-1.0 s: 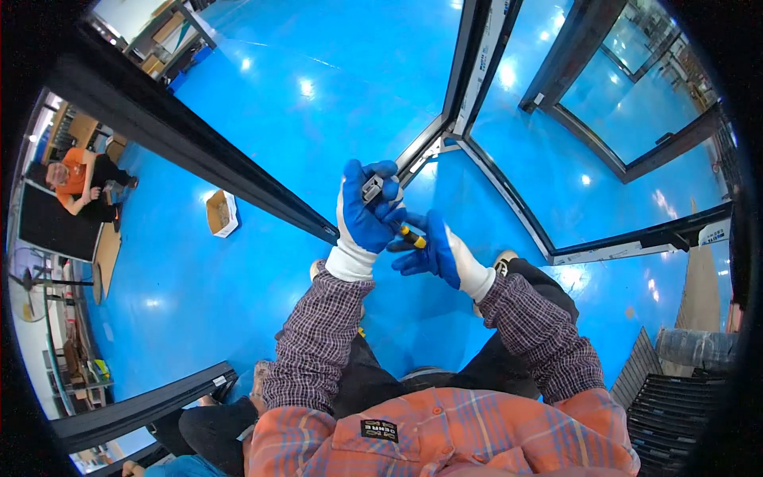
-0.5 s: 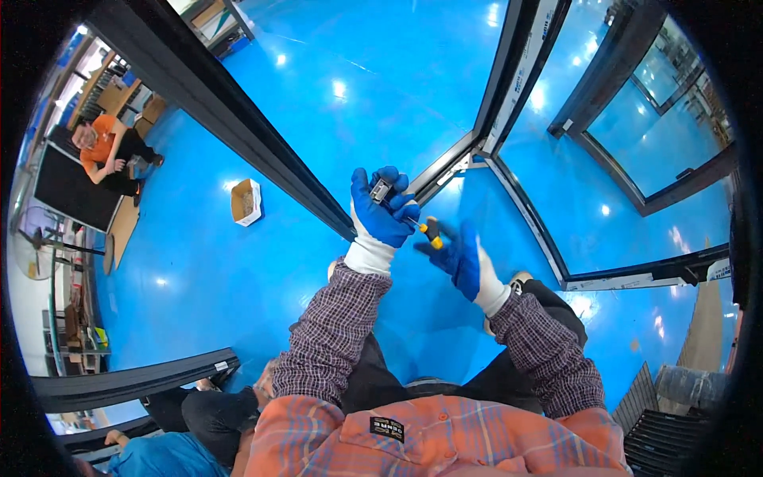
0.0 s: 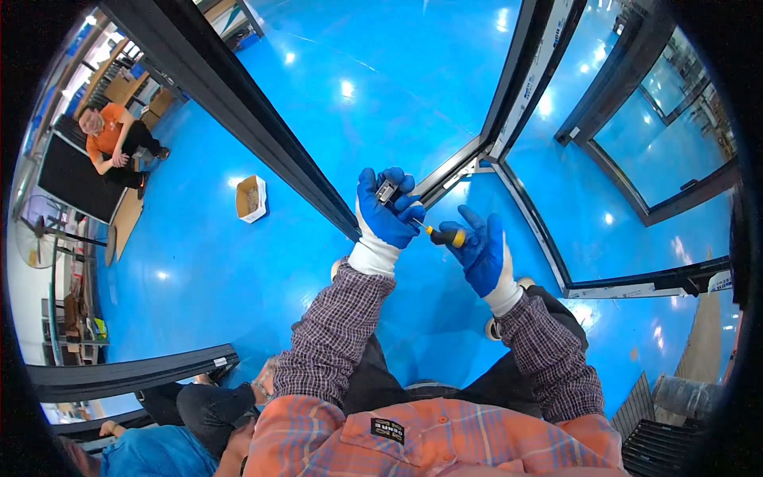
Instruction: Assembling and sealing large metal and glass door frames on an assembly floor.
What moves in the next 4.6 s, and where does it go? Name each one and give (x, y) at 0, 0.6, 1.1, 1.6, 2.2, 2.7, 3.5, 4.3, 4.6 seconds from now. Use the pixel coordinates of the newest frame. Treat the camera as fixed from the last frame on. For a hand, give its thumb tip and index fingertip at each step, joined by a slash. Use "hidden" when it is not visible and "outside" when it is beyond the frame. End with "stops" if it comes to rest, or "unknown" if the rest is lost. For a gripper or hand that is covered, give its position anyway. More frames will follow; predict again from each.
black and yellow T-handle hex key: (441, 236) (438, 241) (444, 240) (459, 232) (399, 217) (330, 209) (373, 125) (367, 157) (377, 163)
small metal lock block: (386, 191) (391, 193) (401, 194) (381, 205) hidden hidden hidden hidden hidden
left hand: (365, 171)/(391, 177) (373, 172)/(398, 177) (382, 173)/(409, 178) (374, 184)/(396, 180) (306, 136)/(314, 105) (278, 133)/(285, 129) (270, 149)/(315, 113) (312, 164)/(304, 149) (321, 167)/(309, 161)
right hand: (489, 220)/(456, 213) (460, 232)/(447, 222) (452, 242)/(445, 227) (461, 239)/(452, 210) (391, 258)/(388, 196) (333, 240)/(331, 186) (382, 140)/(348, 131) (367, 178)/(386, 107) (383, 202)/(380, 150)

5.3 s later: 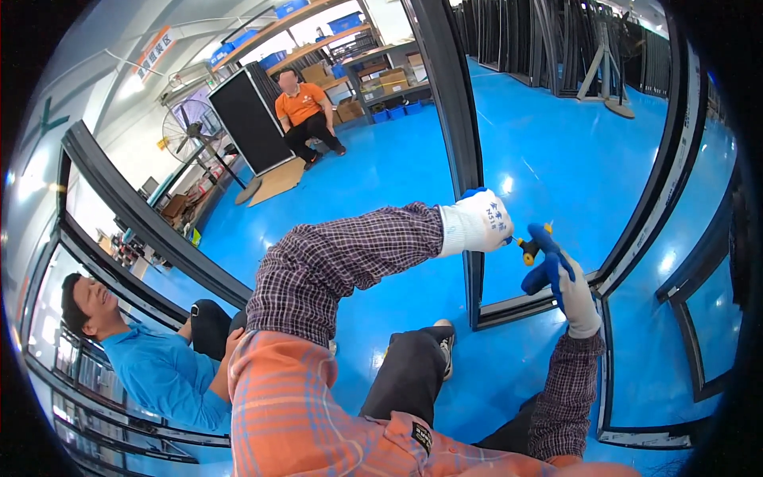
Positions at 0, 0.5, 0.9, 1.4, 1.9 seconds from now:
right hand: (539, 284)/(541, 269) (539, 272)/(540, 251) (539, 266)/(534, 260) (539, 275)/(534, 259) (535, 272)/(544, 240)

